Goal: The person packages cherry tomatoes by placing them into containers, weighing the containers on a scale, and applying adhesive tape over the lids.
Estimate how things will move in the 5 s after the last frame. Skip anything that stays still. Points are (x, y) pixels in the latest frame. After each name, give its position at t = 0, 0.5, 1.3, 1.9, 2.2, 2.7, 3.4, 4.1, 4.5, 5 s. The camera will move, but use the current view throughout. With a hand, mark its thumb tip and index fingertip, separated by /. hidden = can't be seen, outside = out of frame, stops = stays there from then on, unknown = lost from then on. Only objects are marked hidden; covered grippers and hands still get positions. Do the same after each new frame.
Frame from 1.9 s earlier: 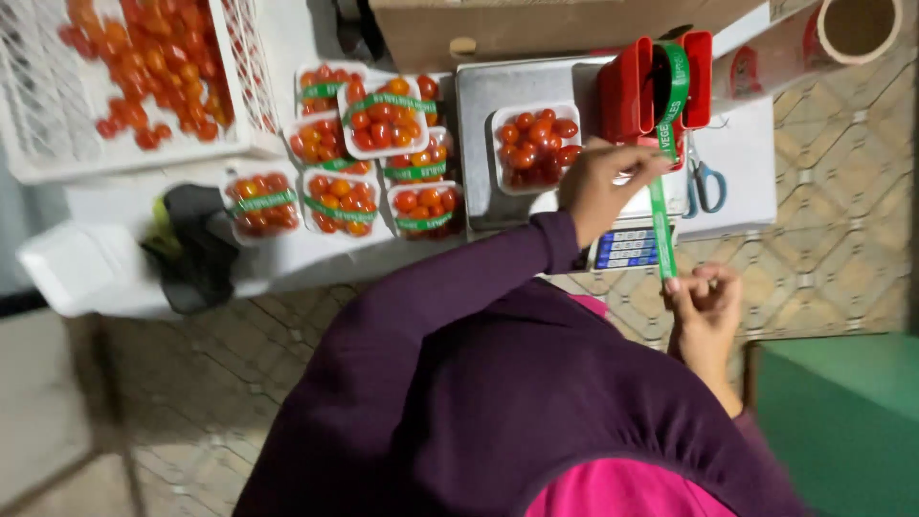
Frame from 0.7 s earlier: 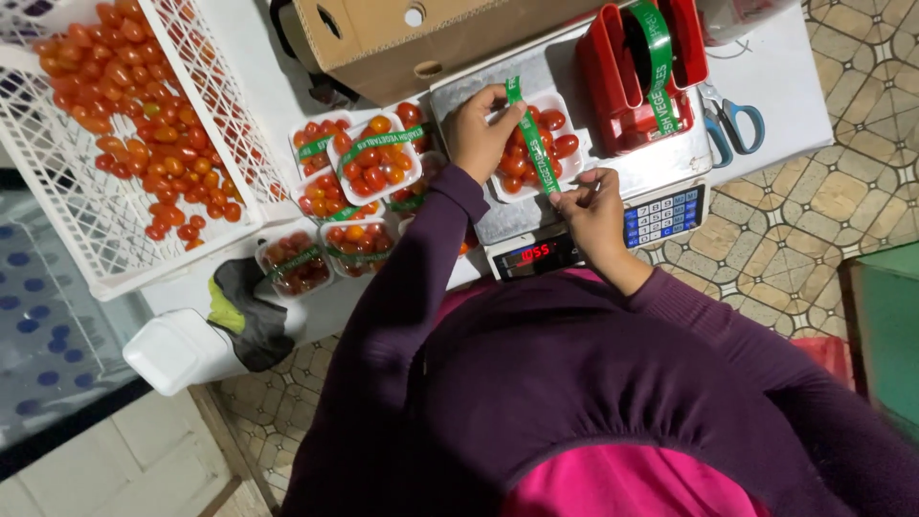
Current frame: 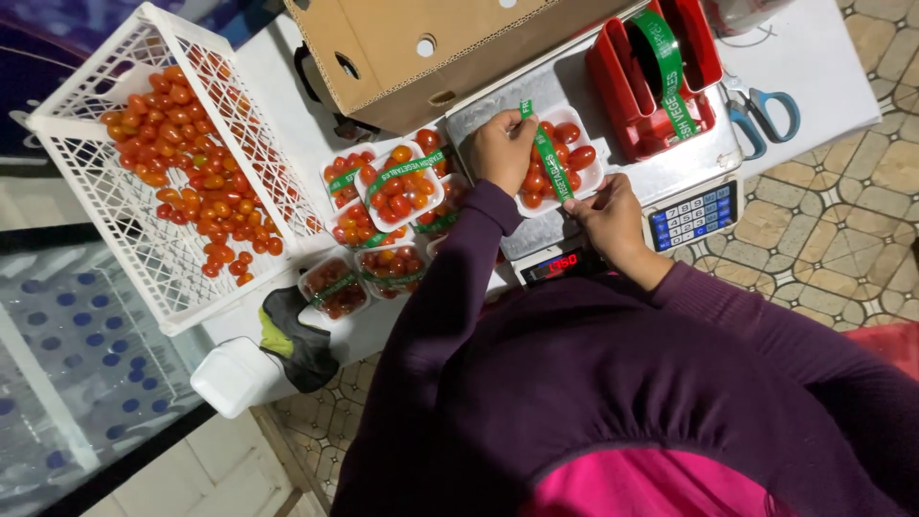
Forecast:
white tray of cherry tomatoes: (553, 161) (560, 167) (542, 291) (472, 306) (342, 319) (322, 301) (338, 294) (358, 360) (328, 336) (348, 341)
white tray of cherry tomatoes: hidden hidden outside outside outside outside outside (600, 18) (621, 165) (608, 160)
strip of green printed tape: (550, 158) (552, 173) (550, 308) (480, 298) (332, 313) (316, 301) (330, 301) (354, 361) (321, 336) (340, 345)
left hand: (536, 120)/(529, 119) (517, 131)/(506, 118) (452, 263)/(512, 263) (395, 302)/(437, 283) (285, 339)/(308, 309) (296, 307)/(289, 282) (319, 328)/(319, 300) (334, 387)/(333, 361) (305, 375)/(317, 348) (326, 385)/(341, 360)
right hand: (574, 199)/(600, 187) (594, 207)/(624, 180) (615, 283)/(586, 227) (492, 296)/(460, 237) (519, 207)/(507, 186) outside unknown

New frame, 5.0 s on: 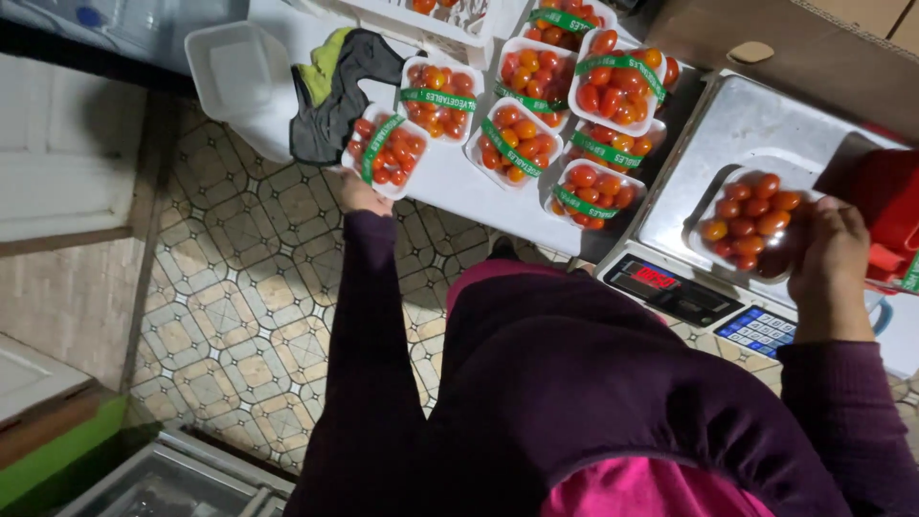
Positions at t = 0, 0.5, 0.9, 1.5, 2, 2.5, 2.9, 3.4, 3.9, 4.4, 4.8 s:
white tray of cherry tomatoes: (751, 223) (777, 214) stops
strip of green printed tape: (376, 146) (366, 134) stops
strip of green printed tape: hidden hidden hidden (878, 331) (830, 342) (832, 345) (823, 339) (836, 354) (806, 219) (774, 214) (769, 210)
left hand: (340, 167)/(365, 159) (335, 151)/(358, 143) (658, 186)/(669, 173) (851, 277)/(862, 266) (849, 312)/(835, 288) (913, 302)/(870, 289) (900, 299)/(859, 289) (912, 319)/(909, 314) (834, 190)/(853, 155) (804, 185)/(817, 158) (804, 186)/(800, 160)
right hand: (828, 204)/(818, 197) (916, 289)/outside (916, 264)/(901, 273) (859, 371)/(849, 386) (809, 390)/(802, 398) (788, 385)/(782, 390) (780, 379)/(775, 380) (772, 386)/(773, 387) (765, 278)/(795, 281) (732, 269)/(761, 280) (725, 257)/(756, 272)

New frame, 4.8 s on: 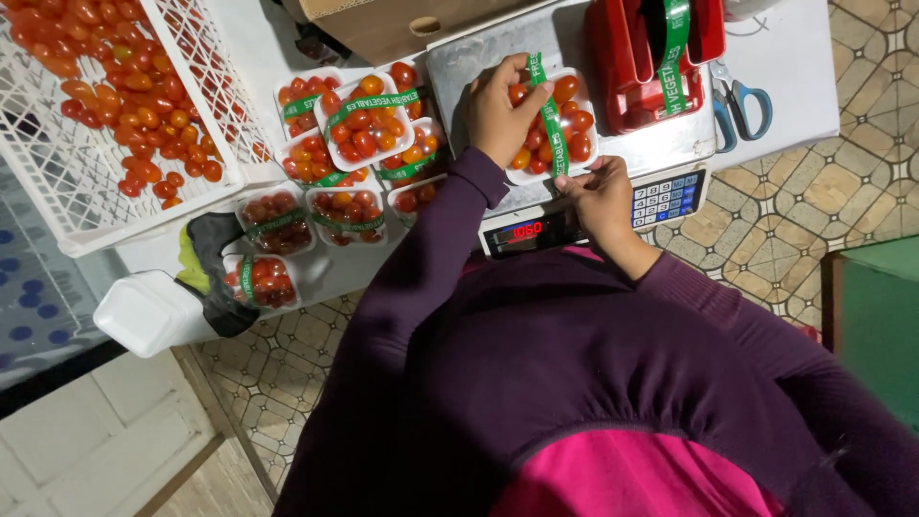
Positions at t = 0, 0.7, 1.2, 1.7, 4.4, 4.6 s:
white tray of cherry tomatoes: (549, 125) (552, 131) (561, 200) (530, 232) (299, 238) (299, 238)
strip of green printed tape: (550, 119) (548, 131) (559, 210) (538, 250) (289, 243) (289, 243)
left hand: (547, 86)/(533, 66) (526, 92)/(524, 87) (513, 166)/(529, 166) (482, 201)/(480, 220) unknown
right hand: (558, 177)/(593, 168) (582, 179)/(618, 153) (605, 245)/(622, 201) (591, 273)/(609, 226) outside outside

